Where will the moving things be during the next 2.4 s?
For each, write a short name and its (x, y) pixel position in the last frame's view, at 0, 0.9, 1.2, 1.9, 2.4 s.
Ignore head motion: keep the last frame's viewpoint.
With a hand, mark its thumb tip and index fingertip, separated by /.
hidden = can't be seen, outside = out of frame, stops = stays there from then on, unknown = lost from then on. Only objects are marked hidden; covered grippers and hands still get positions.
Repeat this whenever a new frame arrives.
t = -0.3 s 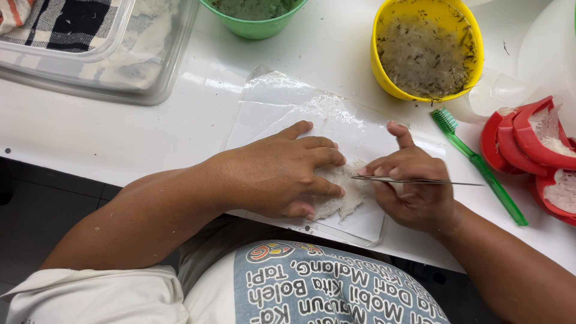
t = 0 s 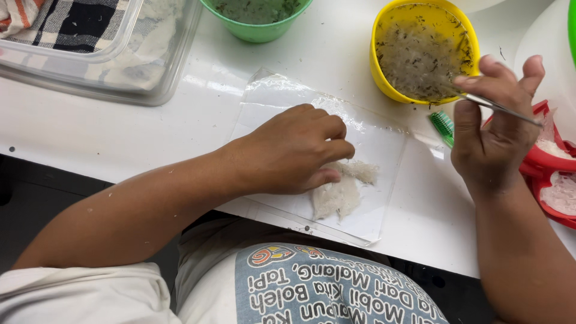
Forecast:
metal tweezers: (495, 106) (400, 187) (397, 188) (398, 187) (402, 186)
left hand: (334, 180)/(342, 156) (350, 157)/(343, 155) stops
right hand: (468, 94)/(465, 91) (371, 179)/(380, 175) (365, 180)/(374, 176) (368, 177)/(377, 174) (372, 178)/(381, 176)

